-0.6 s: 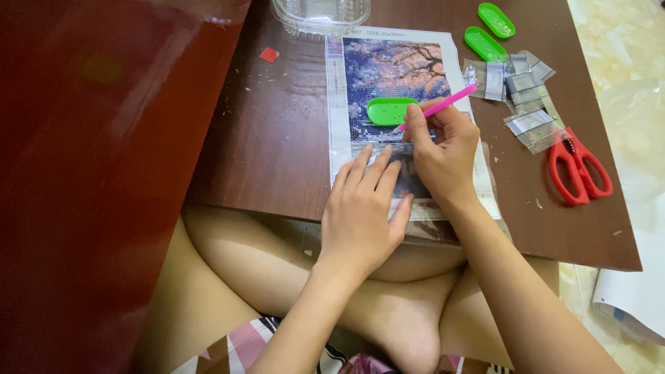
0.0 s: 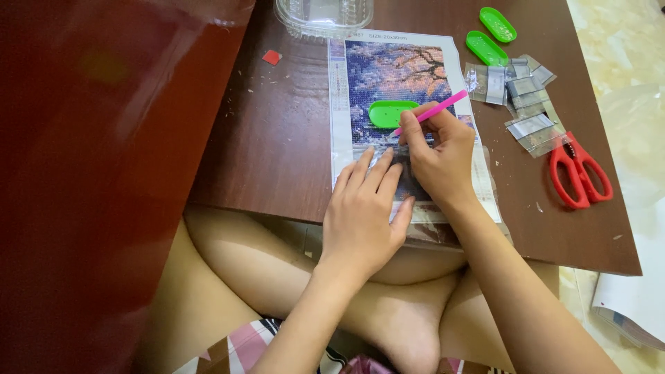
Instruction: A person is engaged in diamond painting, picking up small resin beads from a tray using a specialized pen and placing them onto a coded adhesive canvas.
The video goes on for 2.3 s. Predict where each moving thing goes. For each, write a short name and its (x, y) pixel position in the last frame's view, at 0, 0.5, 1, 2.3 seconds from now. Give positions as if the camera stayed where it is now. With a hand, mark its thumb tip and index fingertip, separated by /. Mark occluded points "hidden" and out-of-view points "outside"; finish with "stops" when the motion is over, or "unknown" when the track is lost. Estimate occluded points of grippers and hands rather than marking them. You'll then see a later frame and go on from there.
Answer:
pink diamond painting pen: (429, 112) (457, 97) (457, 94) (438, 109)
right hand: (404, 112)/(400, 121) (432, 90)/(424, 102) (436, 88)/(428, 101) (414, 105)/(408, 114)

